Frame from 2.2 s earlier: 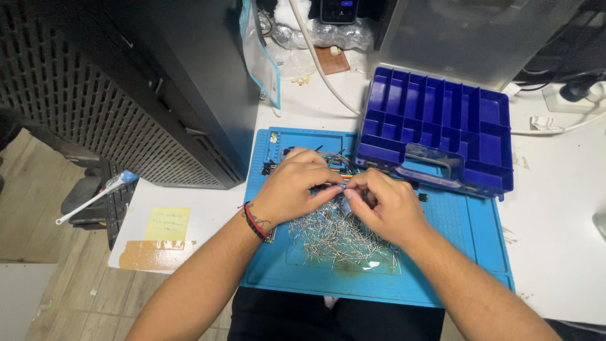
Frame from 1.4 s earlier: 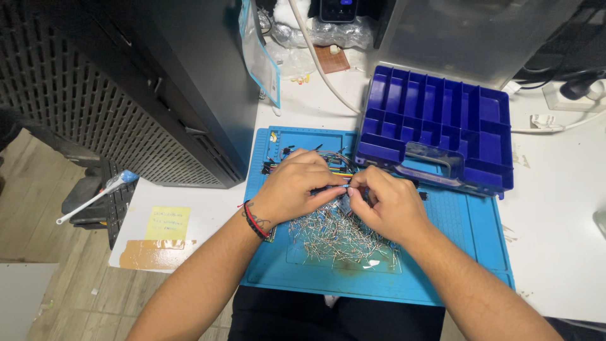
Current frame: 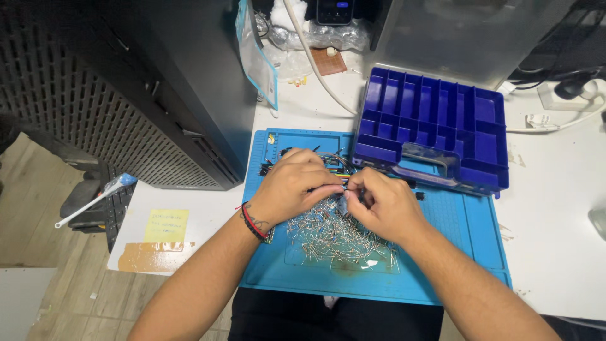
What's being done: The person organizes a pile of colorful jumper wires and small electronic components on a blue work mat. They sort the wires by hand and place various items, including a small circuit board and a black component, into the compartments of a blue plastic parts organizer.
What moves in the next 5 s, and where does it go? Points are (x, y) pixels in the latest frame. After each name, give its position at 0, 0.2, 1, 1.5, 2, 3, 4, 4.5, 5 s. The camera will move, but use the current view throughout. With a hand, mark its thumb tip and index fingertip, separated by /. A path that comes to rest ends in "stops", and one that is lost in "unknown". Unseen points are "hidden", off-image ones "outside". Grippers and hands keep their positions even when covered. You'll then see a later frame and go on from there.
left hand: (340, 186)/(340, 183) (340, 188)/(339, 183) (337, 182)/(339, 179) (336, 183)/(339, 177) (339, 187)/(338, 185) (330, 180)/(333, 177) (317, 238)/(290, 176) (204, 237)/(257, 169) (355, 287)/(345, 206)
right hand: (350, 193)/(355, 191) (350, 193)/(354, 193) (350, 188)/(352, 186) (347, 190)/(353, 191) (346, 191)/(349, 189) (346, 192)/(346, 183) (378, 235)/(396, 186) (523, 255)/(450, 177) (422, 255)/(395, 185)

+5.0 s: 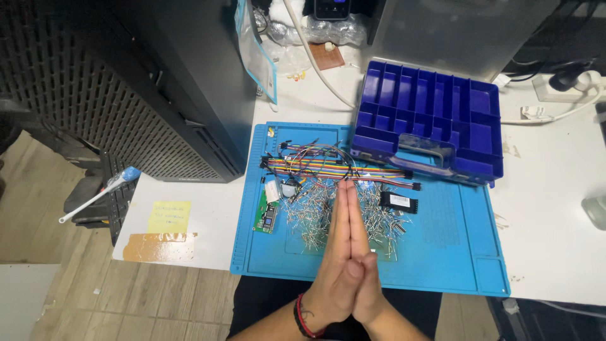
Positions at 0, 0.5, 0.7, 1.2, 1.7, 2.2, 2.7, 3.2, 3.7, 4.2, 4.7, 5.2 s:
small blue relay module: (343, 194) (343, 194) (343, 194) (343, 194) (343, 194) (343, 194) (342, 195) (355, 186) (375, 152) (404, 117) (399, 125) (399, 125)
left hand: (354, 264)/(344, 191) (296, 123)/(297, 117) (304, 80)/(311, 68) (342, 48)/(337, 35) (340, 37)/(335, 33) (302, 105)/(305, 96) (305, 151)/(316, 155) (349, 173)/(353, 160) (352, 160)/(354, 158) (344, 154)/(338, 159) (335, 157)/(336, 156) (338, 153)/(326, 158)
right hand: (418, 234)/(392, 171) (350, 180)/(367, 186) (339, 197)/(365, 198) (343, 193)/(368, 195) (350, 190)/(362, 192) (359, 176)/(353, 170) (345, 205)/(344, 187) (358, 181)/(357, 177) (383, 153)/(381, 148) (414, 117)/(413, 120) (426, 127)/(414, 112) (363, 178)/(360, 172)

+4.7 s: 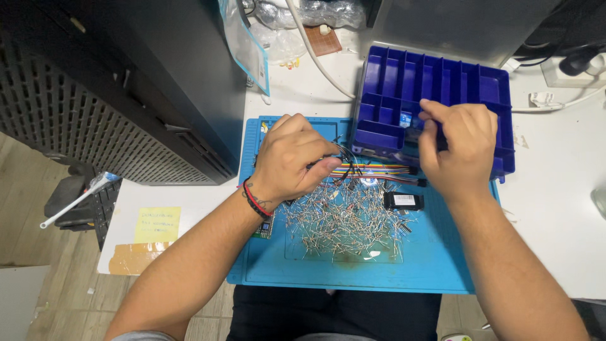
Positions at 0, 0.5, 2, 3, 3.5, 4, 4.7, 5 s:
small black component with leads: hidden hidden hidden (385, 158) (389, 151) (383, 156) (367, 167) (365, 166)
left hand: (337, 160)/(336, 156) (340, 155)/(326, 159) (346, 161)/(321, 165) (347, 164)/(343, 162) (343, 176)/(333, 177) (350, 166)/(344, 159) (356, 171)/(358, 159) (354, 168)/(357, 155)
right hand: (435, 122)/(422, 106) (366, 178)/(362, 172) (357, 200)/(359, 191) (382, 160)/(375, 151) (389, 150)/(382, 140) (387, 155)/(381, 148) (374, 169)/(372, 158) (374, 169)/(371, 162)

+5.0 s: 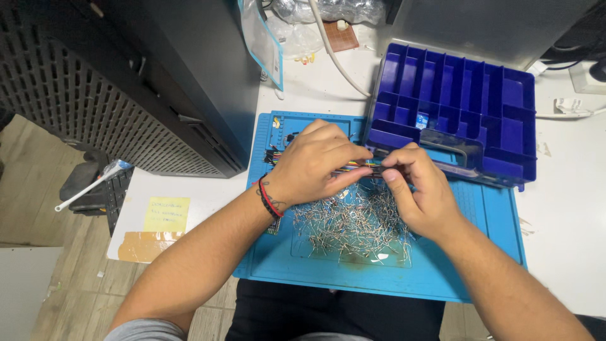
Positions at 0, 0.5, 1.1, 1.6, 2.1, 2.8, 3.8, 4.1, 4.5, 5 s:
small black component with leads: (379, 167) (390, 164) (389, 160) (418, 139) (432, 134) (450, 128) stops
small plastic packet with white label: hidden hidden hidden hidden hidden hidden hidden (287, 180) (376, 169) (381, 172)
left hand: (367, 168)/(371, 155) (309, 120)/(329, 121) (309, 122)/(314, 133) (319, 128)/(318, 142) (232, 111)/(343, 103) (235, 109)/(361, 99) (285, 197)/(271, 184) (286, 188)/(276, 160) (369, 189)/(370, 156) (374, 174)/(379, 167)
right hand: (387, 170)/(385, 162) (395, 163)/(388, 156) (394, 162)/(387, 151) (418, 145)/(424, 132) (446, 126)/(457, 98) (386, 164)/(386, 146) (374, 179)/(369, 166) (371, 177)/(366, 160) (362, 195)/(377, 165) (378, 172)/(380, 165)

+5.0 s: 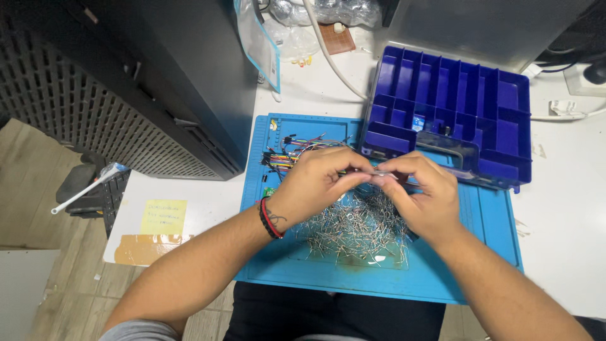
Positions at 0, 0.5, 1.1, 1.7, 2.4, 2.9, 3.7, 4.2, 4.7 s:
small plastic packet with white label: (378, 174) (371, 168) (390, 140) (381, 138) stops
sensor board with white dome: (294, 192) (294, 192) (294, 192) (294, 192) (298, 188) (292, 181) (384, 110) (380, 115) (380, 115)
left hand: (370, 177)/(375, 170) (361, 166)/(367, 153) (347, 143)/(344, 126) (312, 115)/(305, 112) (315, 202)/(289, 164) (287, 191)/(286, 161) (386, 119)/(383, 107) (367, 119)/(366, 113) (342, 138)/(334, 143)
right hand: (374, 175)/(377, 168) (377, 169)/(385, 154) (402, 133)/(410, 135) (375, 152)/(377, 145) (370, 173)/(369, 165) (386, 168)/(401, 142) (403, 155)/(405, 146) (411, 152)/(411, 143) (361, 194)/(366, 199)

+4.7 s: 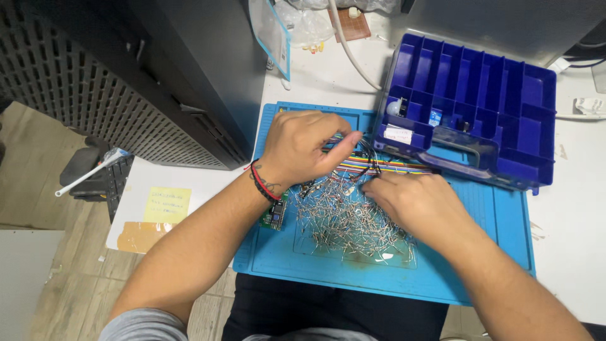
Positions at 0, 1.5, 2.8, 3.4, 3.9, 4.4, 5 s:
left hand: (358, 132)/(349, 136) (356, 135)/(351, 134) (362, 148)/(359, 146) (362, 149)/(355, 148) (361, 149)/(354, 147) (358, 147)/(351, 144) (348, 136)/(344, 133)
right hand: (373, 190)/(377, 195) (368, 191)/(372, 186) (373, 180)/(367, 179) (354, 194)/(356, 194) (356, 198)/(339, 188) (354, 195)/(345, 184) (352, 198)/(356, 195)

